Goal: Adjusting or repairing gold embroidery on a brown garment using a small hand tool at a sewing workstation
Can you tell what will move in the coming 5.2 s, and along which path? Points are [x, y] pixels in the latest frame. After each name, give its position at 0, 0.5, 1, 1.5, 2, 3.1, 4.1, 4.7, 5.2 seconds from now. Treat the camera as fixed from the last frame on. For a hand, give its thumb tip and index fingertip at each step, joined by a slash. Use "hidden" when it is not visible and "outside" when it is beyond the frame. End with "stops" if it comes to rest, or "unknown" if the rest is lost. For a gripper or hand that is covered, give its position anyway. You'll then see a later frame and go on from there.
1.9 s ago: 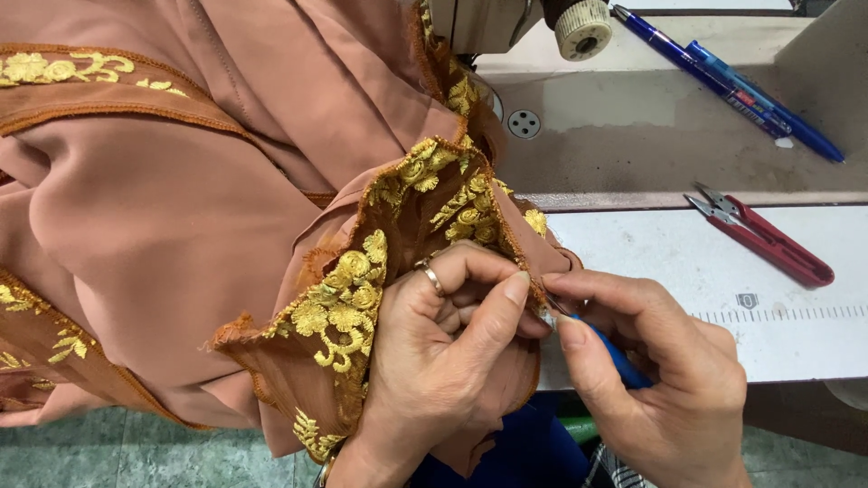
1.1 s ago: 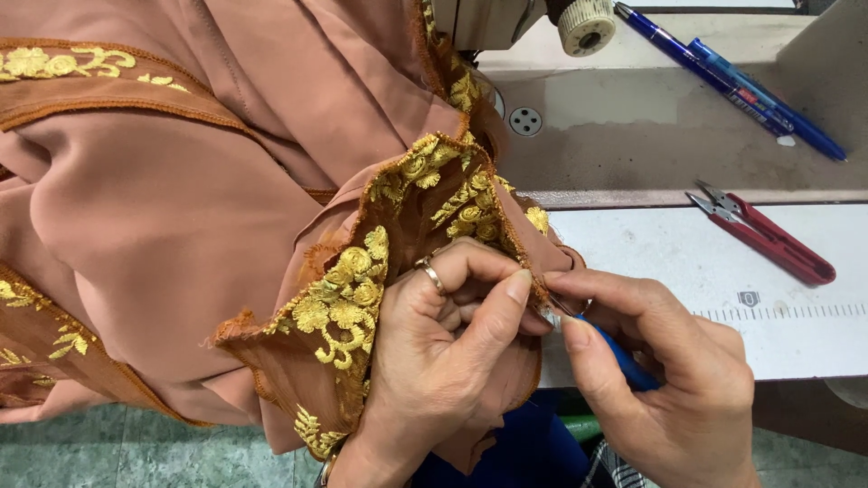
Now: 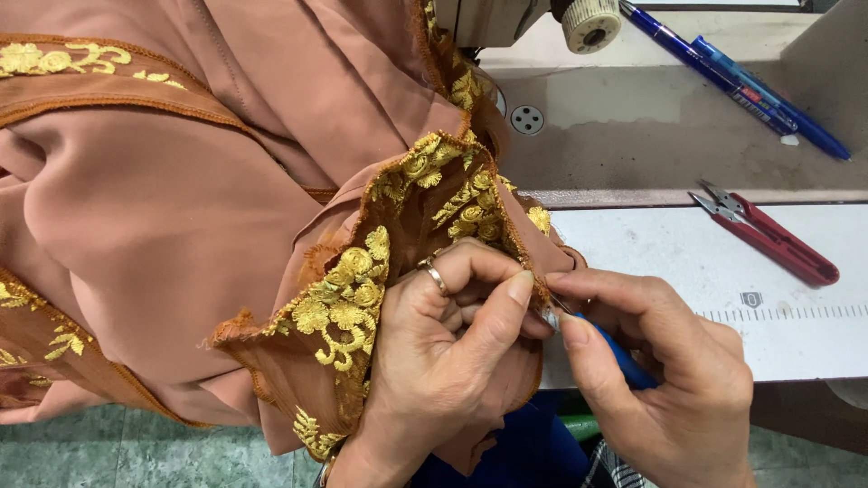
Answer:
blue-handled seam ripper: [612, 348] [606, 343] [593, 331] [635, 288] [603, 299] [628, 334] [635, 307] [645, 316] [635, 305]
left hand: [526, 286]/[528, 297] [527, 287]/[531, 301] [522, 287]/[528, 306] [515, 278]/[519, 289] [533, 290]/[527, 283] [525, 290]/[520, 283] [545, 299]/[539, 279] [534, 293]/[529, 293] [534, 297]/[530, 300]
right hand: [570, 319]/[565, 278] [563, 318]/[566, 282] [562, 305]/[550, 285] [658, 279]/[612, 253] [543, 296]/[548, 262] [570, 304]/[540, 260] [581, 288]/[581, 272] [570, 307]/[574, 271] [610, 302]/[592, 252]

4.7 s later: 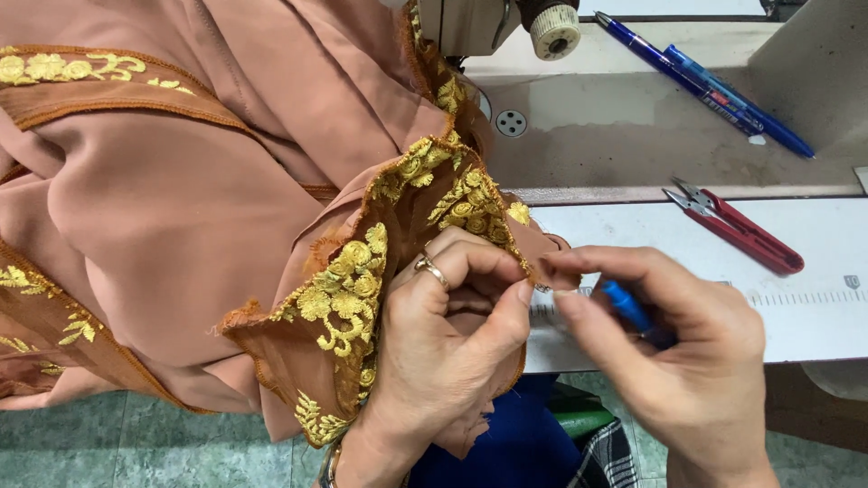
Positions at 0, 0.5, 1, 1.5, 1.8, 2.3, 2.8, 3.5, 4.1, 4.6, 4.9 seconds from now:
blue-handled seam ripper: [627, 305] [617, 294] [621, 333] [624, 337] [622, 337] [620, 336] [619, 337] [633, 334] [639, 338] stops
left hand: [523, 285]/[519, 285] [523, 289]/[519, 292] [527, 287]/[523, 291] [528, 289]/[524, 296] [530, 289]/[526, 296] [532, 291]/[524, 293] [534, 291]/[526, 297] [510, 281]/[516, 237] [535, 285]/[528, 279] [535, 282]/[537, 289] [538, 284]/[539, 292]
right hand: [557, 298]/[561, 264] [594, 292]/[577, 246] [570, 310]/[551, 264] [573, 311]/[550, 271] [570, 311]/[547, 271] [569, 306]/[549, 271] [567, 308]/[548, 273] [579, 298]/[558, 271] [577, 301]/[557, 270] [579, 301]/[554, 258] [578, 304]/[554, 261]

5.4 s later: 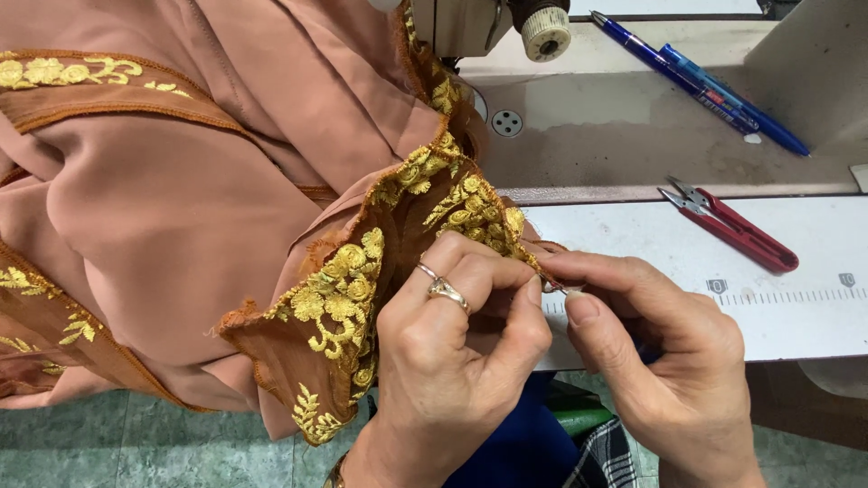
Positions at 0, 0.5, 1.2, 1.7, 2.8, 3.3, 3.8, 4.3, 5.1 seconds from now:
blue-handled seam ripper: [629, 336] [630, 339] [627, 341] [626, 341] [632, 341] [625, 340] [617, 339] [617, 338] [608, 333]
left hand: [530, 280]/[531, 288] [528, 284]/[533, 293] [531, 288]/[538, 296] [527, 286]/[520, 284] [516, 278]/[530, 226] [519, 287]/[523, 276] [516, 292]/[517, 281] [513, 293]/[520, 287] [521, 303]/[522, 298]
right hand: [572, 300]/[548, 261] [577, 303]/[548, 263] [572, 302]/[547, 270] [569, 302]/[549, 268] [570, 303]/[554, 273] [557, 306]/[537, 285] [555, 311]/[536, 290] [553, 310]/[535, 297] [547, 313]/[545, 310]

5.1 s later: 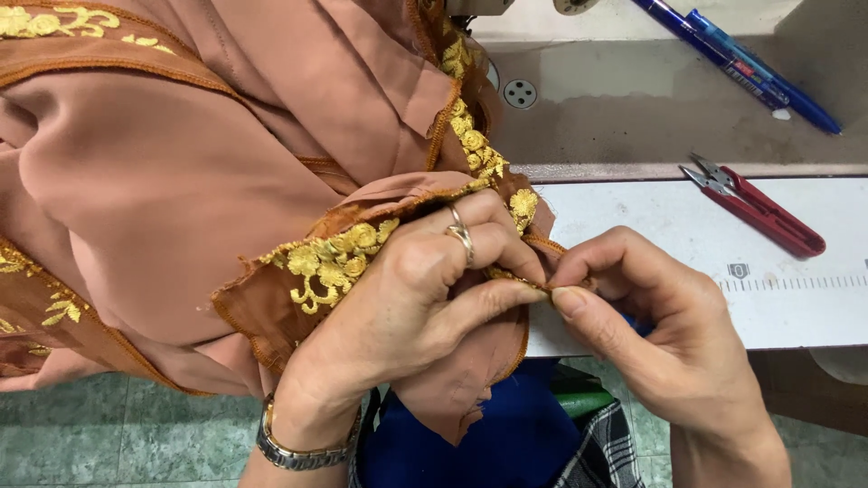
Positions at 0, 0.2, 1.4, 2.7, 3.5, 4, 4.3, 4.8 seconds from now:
brown garment with gold embroidery: [278, 179] [279, 179] [269, 182] [257, 168] [264, 166] [265, 168] [264, 164] [257, 166]
blue-handled seam ripper: [629, 320] [620, 271] hidden [711, 205] [713, 219] [657, 244] [652, 253] [654, 244]
left hand: [542, 287]/[542, 282] [541, 285]/[547, 267] [539, 251]/[542, 244] [528, 263]/[519, 246] [524, 275]/[519, 263] [518, 290]/[506, 289] [526, 288]/[509, 285] [416, 250]/[380, 115]
right hand: [564, 298]/[562, 294] [582, 284]/[564, 264] [604, 219]/[572, 210] [627, 184]/[635, 189] [617, 197]/[634, 220] [570, 235]/[578, 236] [577, 253]/[543, 223] [590, 249]/[579, 251]

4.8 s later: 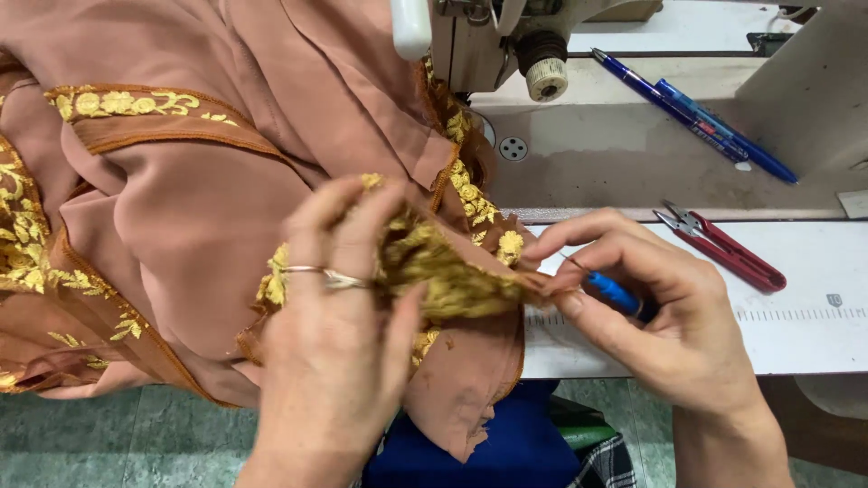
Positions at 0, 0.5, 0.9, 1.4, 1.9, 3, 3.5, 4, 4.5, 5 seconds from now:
blue-handled seam ripper: [610, 289] [591, 298] [583, 279] [580, 293] [581, 289] [580, 297] [586, 307] [595, 308] [588, 297] [576, 308]
left hand: [420, 290]/[394, 187] [377, 183]/[381, 93] [419, 329]/[394, 314] [394, 186]/[370, 132] [475, 286]/[492, 256] [485, 315]/[486, 308] [490, 315]/[491, 311] [487, 315]/[491, 312] [490, 316]/[490, 317] [510, 299]/[512, 294]
right hand: [560, 292]/[553, 293] [544, 303]/[537, 302] [547, 280]/[551, 276] [548, 300]/[551, 296] [551, 292]/[531, 291] [550, 299]/[545, 302] [536, 298]/[534, 299] [542, 310]/[536, 283] [537, 287]/[542, 292] [531, 297]/[532, 302]

